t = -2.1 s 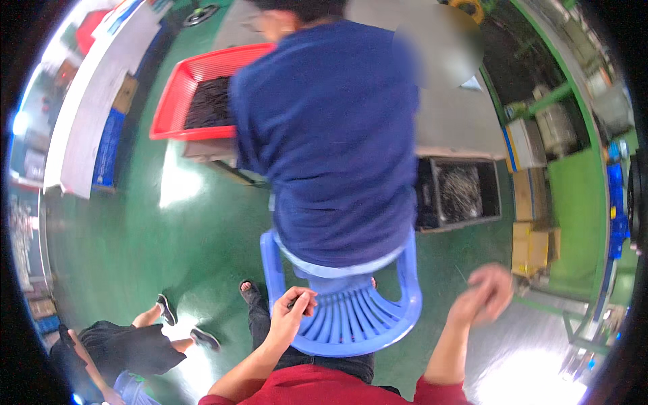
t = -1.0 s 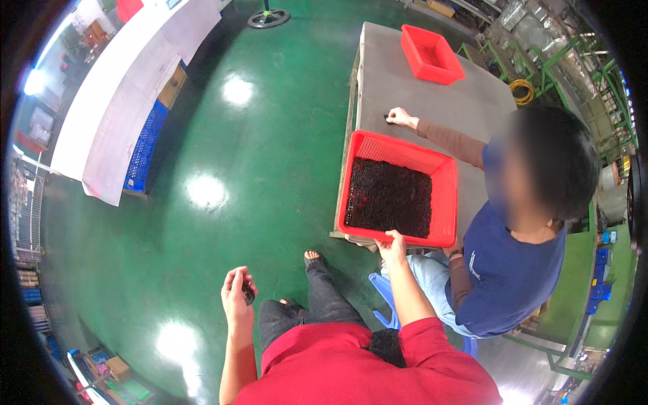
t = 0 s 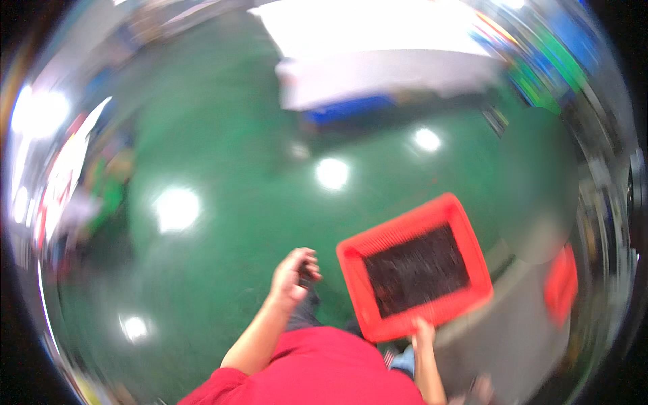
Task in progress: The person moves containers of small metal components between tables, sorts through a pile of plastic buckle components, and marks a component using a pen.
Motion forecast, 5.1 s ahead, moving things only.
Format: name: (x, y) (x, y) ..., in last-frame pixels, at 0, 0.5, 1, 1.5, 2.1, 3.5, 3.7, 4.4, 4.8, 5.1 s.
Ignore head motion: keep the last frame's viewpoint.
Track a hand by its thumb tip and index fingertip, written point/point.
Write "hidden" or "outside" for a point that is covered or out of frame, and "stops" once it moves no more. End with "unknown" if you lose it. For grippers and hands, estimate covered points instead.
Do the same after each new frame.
red basket of small dark metal parts: (415, 269) (261, 194) (130, 178) (84, 206) (62, 216) (64, 182) stops
small handful of black buckles: (305, 273) (144, 284) (106, 239) (78, 240) (76, 255) (53, 200) stops
left hand: (304, 251)/(308, 253) (164, 282)/(167, 279) (135, 262)/(138, 254) (91, 259)/(93, 254) (89, 276)/(89, 272) (62, 206)/(65, 203) (66, 202)/(69, 202) (67, 206)/(68, 207) (63, 211)/(67, 211) (63, 191)/(66, 189)
right hand: (415, 322)/(416, 319) (309, 218)/(311, 217) (167, 172)/(167, 172) (107, 202)/(108, 202) (77, 210)/(78, 210) (70, 180)/(72, 179) (69, 180)/(71, 178) (66, 180)/(69, 176) stops

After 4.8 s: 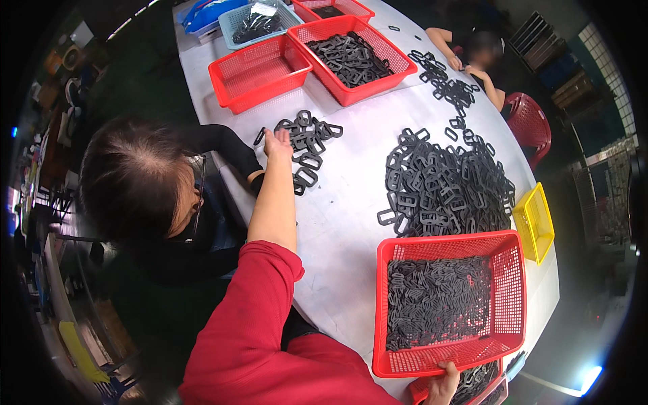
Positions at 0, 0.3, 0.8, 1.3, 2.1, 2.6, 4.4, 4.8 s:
red basket of small dark metal parts: (447, 302) (451, 309) (455, 311) (485, 282) (539, 320) (528, 317) stops
left hand: (263, 128)/(272, 132) (348, 146)/(357, 146) (377, 324)/(380, 317) (426, 350)/(430, 333) (511, 310)/(511, 309) (513, 311)/(519, 296) unknown
right hand: (442, 364)/(452, 349) (438, 368)/(449, 353) (428, 356)/(436, 345) (499, 373)/(499, 343) (534, 355)/(535, 353) (508, 361)/(516, 360) outside outside

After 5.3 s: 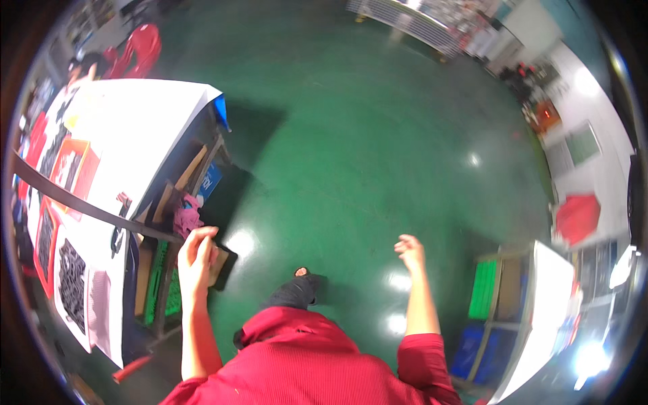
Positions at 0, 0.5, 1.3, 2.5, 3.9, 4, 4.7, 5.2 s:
yellow plastic basket: (84, 116) (84, 116) (84, 116) (84, 116) (89, 127) (91, 129) (100, 116) (100, 116)
left hand: (209, 238)/(216, 233) (295, 85)/(293, 80) (203, 18)/(202, 17) unknown
right hand: (399, 245)/(400, 237) (410, 164)/(410, 166) (249, 56)/(246, 58) (176, 66)/(169, 70) (122, 78)/(124, 80) (118, 79)/(120, 80) (60, 144)/(58, 148) (63, 126)/(64, 130)

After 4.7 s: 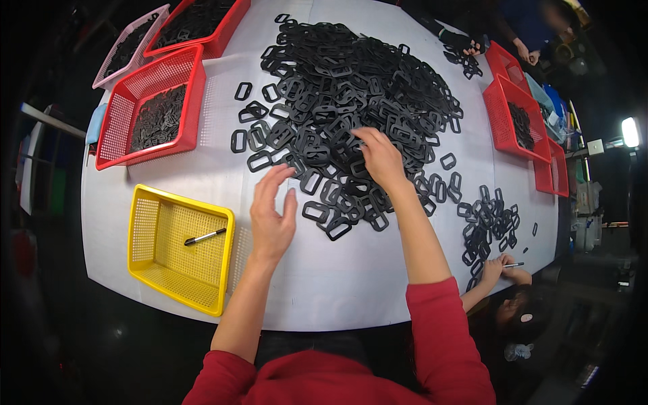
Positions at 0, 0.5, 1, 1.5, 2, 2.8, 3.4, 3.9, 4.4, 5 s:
small stack of black buckles: hidden (331, 189) (337, 208) (329, 215) (342, 218) (351, 228) (339, 212) (313, 211) hidden hidden
loose bunch of black buckles: hidden hidden hidden hidden hidden (263, 133) (263, 133) (257, 125) (306, 204) (324, 240)
left hand: (284, 194)/(283, 174) (325, 180)/(331, 180) (335, 198)/(338, 206) (322, 203)/(336, 216) (333, 207)/(339, 213) (353, 220)/(351, 227) (333, 211)/(333, 216) (266, 152)/(252, 144) (288, 196)/(281, 182) (340, 293)/(340, 269)
right hand: (363, 150)/(358, 140) (347, 186)/(349, 181) (343, 159)/(348, 148) (364, 154)/(358, 155) (345, 174)/(341, 191) (365, 156)/(343, 134) (321, 167)/(319, 177) (257, 117)/(251, 105) (299, 201)/(290, 189) (390, 158)/(397, 144)

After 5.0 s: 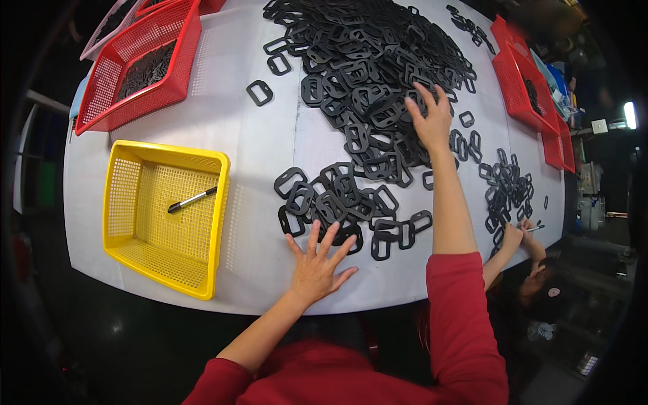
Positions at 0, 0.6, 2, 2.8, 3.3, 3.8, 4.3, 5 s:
yellow plastic basket: (166, 217) (166, 217) (298, 321) (319, 345) stops
black and silver marker pen: (192, 199) (192, 199) (234, 296) (254, 323) (256, 327) (332, 340) (450, 270) (446, 215)
black pen cap: hidden hidden hidden hidden hidden (307, 343) (228, 268) (228, 242)
loose bunch of black buckles: (332, 202) (315, 201) hidden (324, 217) stops
single black plastic buckle: hidden hidden hidden (423, 223) (423, 223) (423, 223) (423, 223) (435, 212)
left hand: (354, 266)/(354, 236) (352, 256)/(354, 237) (221, 314)/(217, 307) (260, 324)/(256, 327) (254, 330)/(250, 323) (308, 347)/(308, 343) (232, 277)/(231, 268) outside
right hand: (406, 107)/(413, 93) (333, 150)/(345, 124) (370, 287)/(390, 249) (370, 320)/(373, 306) (375, 316)/(388, 304) (323, 339)/(317, 340) (449, 256)/(451, 237) (423, 217)/(433, 199)

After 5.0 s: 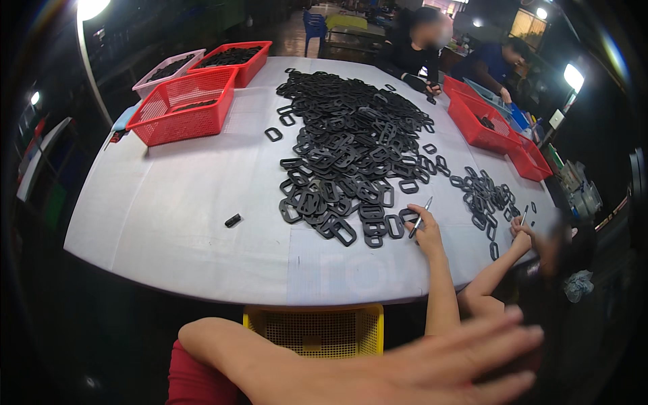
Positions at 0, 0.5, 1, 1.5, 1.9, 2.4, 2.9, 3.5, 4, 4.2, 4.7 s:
red basket of small dark metal parts: (184, 105) (184, 105) (184, 105) (184, 105) (184, 105) (184, 105) (184, 105) (184, 105) (184, 105) (184, 105) (171, 118)
black and silver marker pen: (420, 218) (405, 222) (410, 221) (413, 220) (412, 222) (427, 221) (354, 281) (358, 286) (361, 289) stops
single black plastic buckle: (409, 216) (396, 221) (399, 220) (401, 218) (401, 221) (411, 226) (331, 290) (305, 285) (310, 292) (294, 275) (292, 276)
left hand: outside/(493, 350) outside outside outside unknown
right hand: (402, 227)/(406, 209) (393, 231)/(397, 215) (395, 229)/(400, 212) (401, 230)/(404, 212) (401, 231)/(403, 213) (412, 228)/(415, 216) (338, 287)/(339, 270) (339, 279)/(341, 281) (341, 285)/(343, 282) (349, 274)/(345, 270) (354, 278)/(350, 275)

